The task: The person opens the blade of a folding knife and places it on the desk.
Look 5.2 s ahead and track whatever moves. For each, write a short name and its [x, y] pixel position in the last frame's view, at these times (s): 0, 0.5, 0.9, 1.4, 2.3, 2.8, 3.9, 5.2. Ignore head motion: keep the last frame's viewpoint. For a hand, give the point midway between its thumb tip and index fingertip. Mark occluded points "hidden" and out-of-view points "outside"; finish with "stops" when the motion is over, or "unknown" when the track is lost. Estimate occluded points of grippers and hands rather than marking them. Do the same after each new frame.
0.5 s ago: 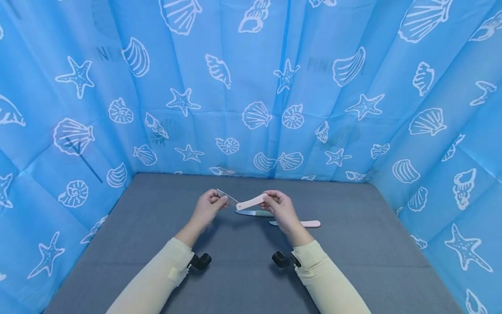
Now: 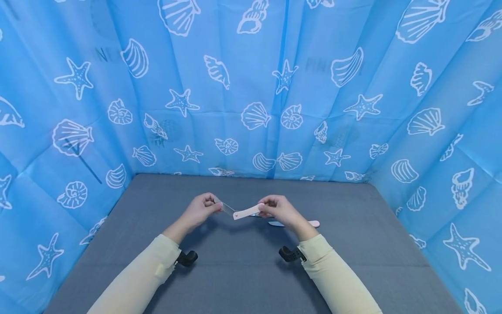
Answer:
pale peach folding knife: [239, 215] [240, 218] [240, 212] [239, 201] [235, 202] [229, 209] [223, 219] [223, 220]
left hand: [226, 205] [225, 209] [223, 206] [220, 201] [216, 203] [211, 209] [203, 218] [201, 219]
right hand: [263, 206] [263, 208] [264, 204] [266, 197] [260, 201] [255, 208] [247, 220] [249, 220]

